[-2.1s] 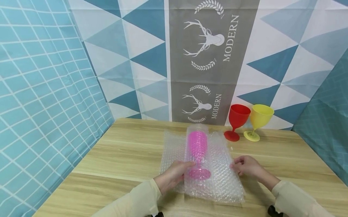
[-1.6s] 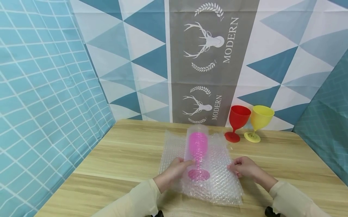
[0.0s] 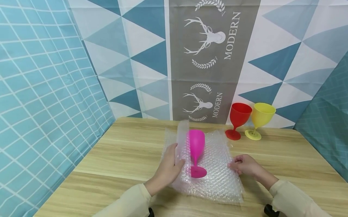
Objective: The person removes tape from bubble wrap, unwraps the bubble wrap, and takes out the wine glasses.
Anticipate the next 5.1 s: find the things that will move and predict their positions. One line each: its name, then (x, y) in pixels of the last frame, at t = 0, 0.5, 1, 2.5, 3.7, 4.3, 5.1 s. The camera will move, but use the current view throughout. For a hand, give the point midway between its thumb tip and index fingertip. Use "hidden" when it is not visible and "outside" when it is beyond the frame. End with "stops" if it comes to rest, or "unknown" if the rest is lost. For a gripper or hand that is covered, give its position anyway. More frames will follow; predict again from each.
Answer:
clear bubble wrap sheet: (207, 164) (204, 164) (201, 163) (193, 162) stops
left hand: (177, 152) (176, 159) (169, 162) (148, 164) (153, 167) stops
right hand: (228, 169) (228, 169) (228, 169) (228, 169) (229, 166) (227, 141) (210, 134)

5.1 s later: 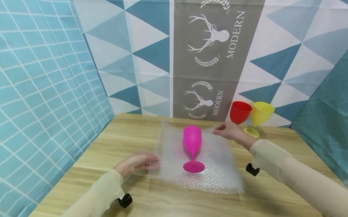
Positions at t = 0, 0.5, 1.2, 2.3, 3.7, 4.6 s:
pink plastic wine glass: (192, 146) (192, 146) (191, 146) (185, 146) (190, 144) (212, 144)
right hand: (212, 131) (199, 131) (193, 132) (184, 134) (190, 128) (210, 127)

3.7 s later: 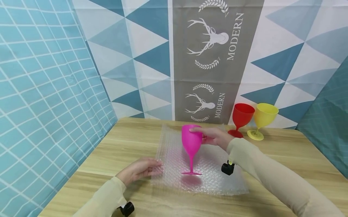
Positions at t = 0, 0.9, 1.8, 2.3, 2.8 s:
pink plastic wine glass: (191, 147) (213, 147) (237, 140) (250, 136) (256, 133)
right hand: (191, 131) (211, 130) (236, 125) (249, 122) (256, 120)

